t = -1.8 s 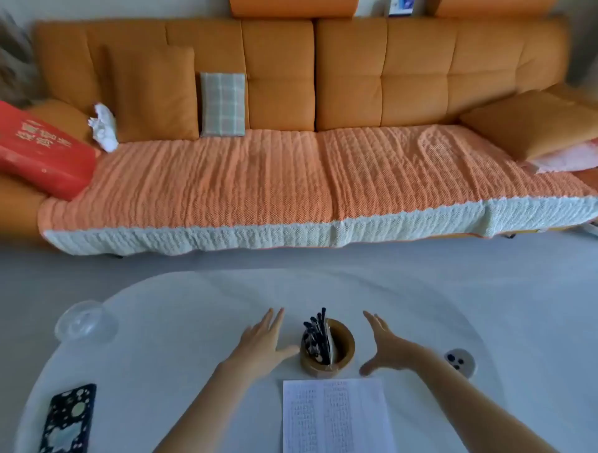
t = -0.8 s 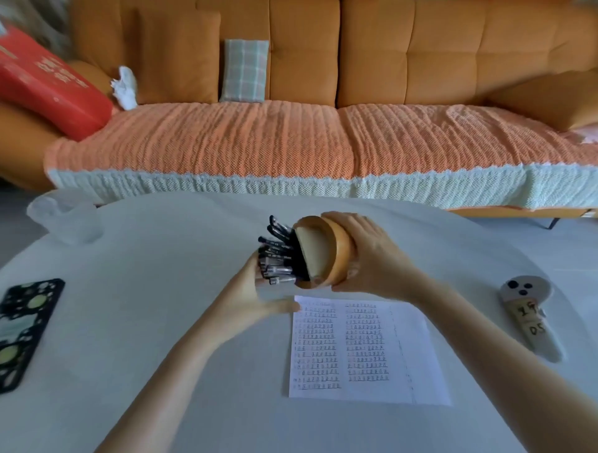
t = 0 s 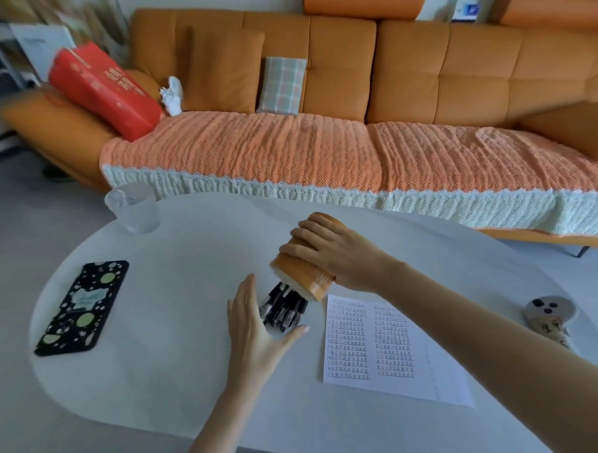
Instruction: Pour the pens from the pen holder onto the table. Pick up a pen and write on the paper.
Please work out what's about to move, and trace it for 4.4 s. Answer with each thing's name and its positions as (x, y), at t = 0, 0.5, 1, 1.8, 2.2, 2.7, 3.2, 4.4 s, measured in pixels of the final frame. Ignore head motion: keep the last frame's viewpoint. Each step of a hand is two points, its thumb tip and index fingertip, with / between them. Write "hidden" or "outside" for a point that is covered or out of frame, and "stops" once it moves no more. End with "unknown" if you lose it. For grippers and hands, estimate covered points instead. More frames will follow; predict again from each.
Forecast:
bamboo pen holder: (308, 259) (344, 233) (383, 250) (383, 257) stops
red gel pen with black grip: hidden (300, 309) (300, 309) (294, 309) (373, 326) (398, 331) (401, 334) (448, 360)
clear pen cap with black clip: hidden hidden hidden hidden (331, 344) (347, 341) (361, 340) (371, 359)
left hand: (310, 326)/(252, 274) (302, 327)/(271, 290) (300, 319)/(272, 281) (296, 316)/(286, 315) (375, 338)/(353, 316) (373, 340)/(383, 345) (379, 340)/(386, 353) (398, 375)/(390, 333)
right hand: (322, 269)/(285, 243) (355, 238)/(332, 203) (371, 269)/(394, 225) (390, 266)/(439, 235) (372, 310)/(358, 317) (377, 328)/(382, 339) (390, 331)/(390, 340) (393, 337)/(413, 367)

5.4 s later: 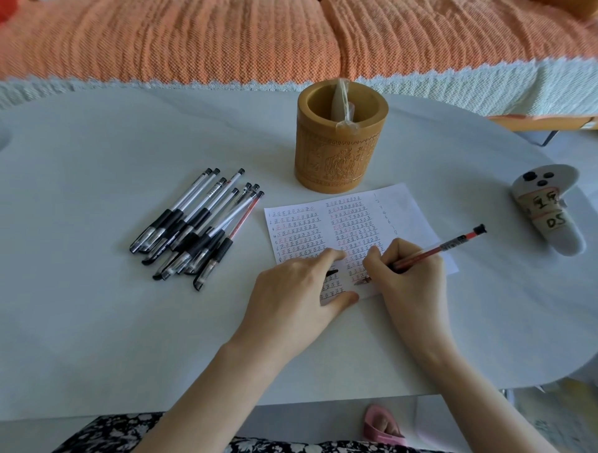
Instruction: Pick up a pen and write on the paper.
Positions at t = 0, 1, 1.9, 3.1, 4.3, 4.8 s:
red gel pen with black grip: (422, 255) (423, 255) (425, 255) (422, 257) (426, 255) (434, 237)
left hand: (363, 285)/(350, 241) (365, 286)/(349, 240) (365, 285)/(349, 239) (366, 286)/(350, 239) (364, 281)/(356, 240) (354, 275)/(362, 228)
right hand: (371, 249)/(394, 279) (372, 255)/(394, 280) (374, 255)/(397, 279) (370, 256)/(397, 281) (375, 258)/(401, 277) (370, 218)/(396, 253)

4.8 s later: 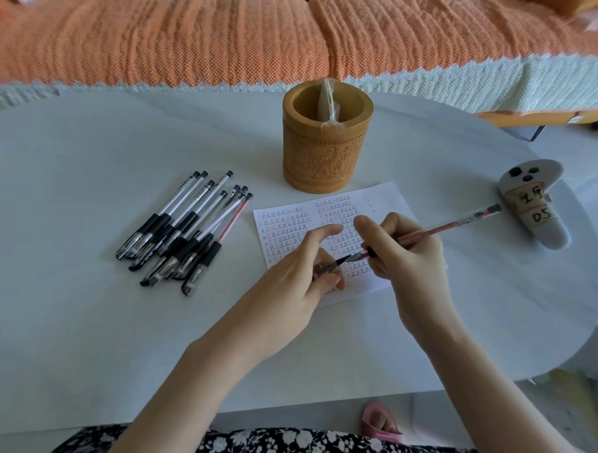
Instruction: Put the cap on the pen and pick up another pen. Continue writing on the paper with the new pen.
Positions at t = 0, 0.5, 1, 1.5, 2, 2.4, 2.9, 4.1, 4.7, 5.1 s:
red gel pen with black grip: (420, 234) (395, 230) (372, 223) (352, 211) (330, 193) stops
clear gel pen with black grip: hidden hidden hidden (203, 231) (207, 227) (203, 223) (332, 211) (421, 222) (420, 247) (419, 249)
clear pen cap with black clip: (327, 267) (321, 258) (314, 256) (306, 236) (294, 201) stops
clear pen cap with black clip: hidden hidden hidden hidden hidden hidden (276, 240) (309, 263) (321, 275) (322, 277)
left hand: (342, 275)/(350, 228) (340, 259)/(336, 261) (325, 255)/(324, 264) (327, 234)/(316, 239) (216, 222)/(218, 200) (204, 217)/(207, 201) (320, 238)/(305, 212) (347, 275)/(334, 258) (357, 286)/(346, 252) (356, 289)/(344, 253)
right hand: (357, 217)/(382, 252) (349, 225)/(351, 241) (342, 233)/(340, 237) (334, 210)/(321, 232) (347, 197)/(329, 216) (344, 209)/(326, 218) (349, 189)/(325, 206) (395, 211)/(378, 193) (364, 239)/(385, 272) (369, 249)/(393, 273)

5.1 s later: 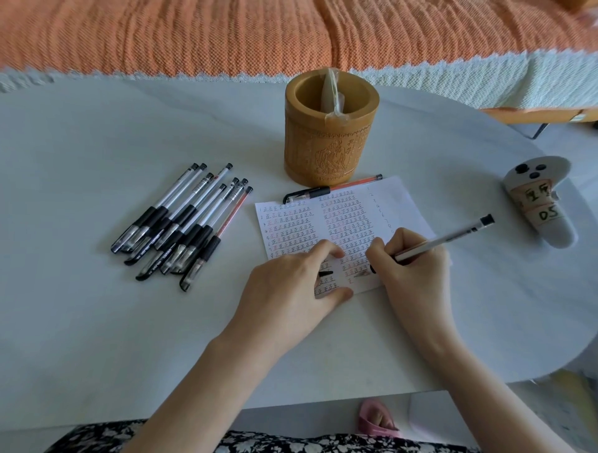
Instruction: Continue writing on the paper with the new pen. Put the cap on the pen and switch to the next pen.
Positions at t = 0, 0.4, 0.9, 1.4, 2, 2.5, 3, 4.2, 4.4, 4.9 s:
clear gel pen with black grip: (425, 247) (423, 246) (426, 246) (425, 246) (425, 247) (423, 247) (422, 248) (448, 232) (425, 233) (387, 222)
clear pen cap with black clip: (323, 274) (323, 274) (323, 274) (323, 273) (323, 273) (323, 274) (323, 274) (338, 262) (338, 271) (322, 248)
left hand: (358, 287)/(346, 249) (358, 286)/(345, 250) (357, 286)/(344, 250) (358, 286)/(345, 249) (357, 287)/(344, 250) (357, 286)/(344, 250) (359, 285)/(345, 249) (340, 266)/(359, 242) (353, 275)/(366, 239) (339, 253)/(336, 271)
right hand: (372, 246)/(396, 270) (370, 245)/(396, 270) (374, 245)/(401, 269) (373, 249)/(402, 269) (373, 245)/(397, 269) (372, 250)/(401, 271) (371, 249)/(399, 270) (385, 215)/(412, 250) (362, 220)/(387, 253) (347, 228)/(339, 240)

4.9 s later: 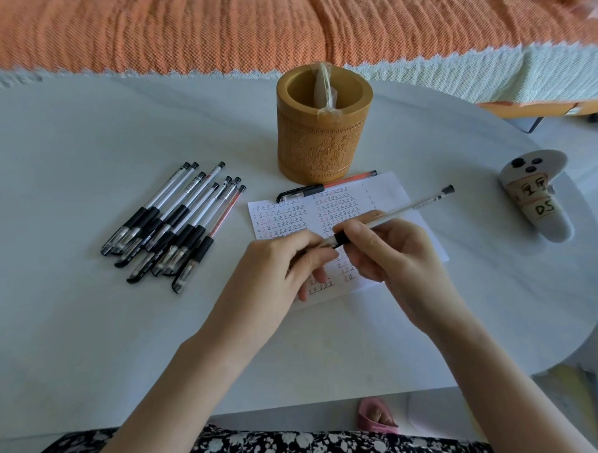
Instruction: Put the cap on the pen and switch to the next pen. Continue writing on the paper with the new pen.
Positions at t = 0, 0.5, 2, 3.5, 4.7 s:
clear gel pen with black grip: (381, 219) (373, 218) (333, 197) stops
red gel pen with black grip: (209, 237) (209, 237) (282, 217) (353, 221) (431, 235)
clear pen cap with black clip: (316, 248) (317, 247) hidden (293, 205) (293, 205)
clear pen cap with black clip: (183, 277) (183, 277) hidden (298, 254) (318, 273)
left hand: (334, 252)/(330, 270) (330, 246)/(326, 266) (287, 218)/(289, 203) (339, 237)/(340, 246) (353, 278)/(343, 246)
right hand: (341, 226)/(334, 238) (335, 230)/(328, 241) (311, 206)/(299, 209) (390, 181)/(370, 206) (362, 228)/(384, 264)

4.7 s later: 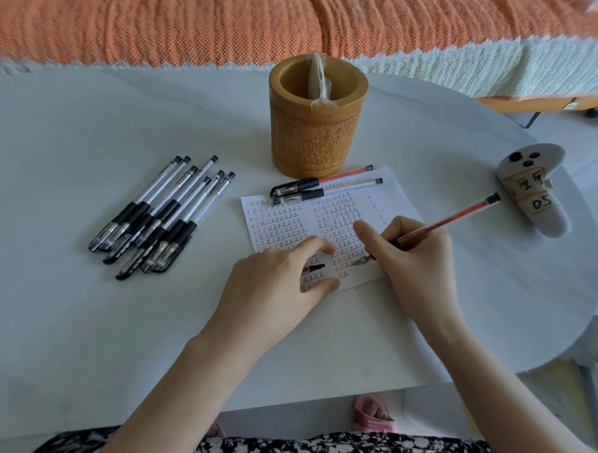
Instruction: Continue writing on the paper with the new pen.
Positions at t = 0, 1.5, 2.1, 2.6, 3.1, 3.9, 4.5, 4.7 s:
right hand: (357, 223)/(380, 260) (367, 234)/(390, 263) (365, 240)/(388, 263) (367, 237)/(390, 264) (363, 234)/(387, 262) (363, 239)/(387, 264) (367, 242)/(394, 262) (367, 242)/(393, 263)

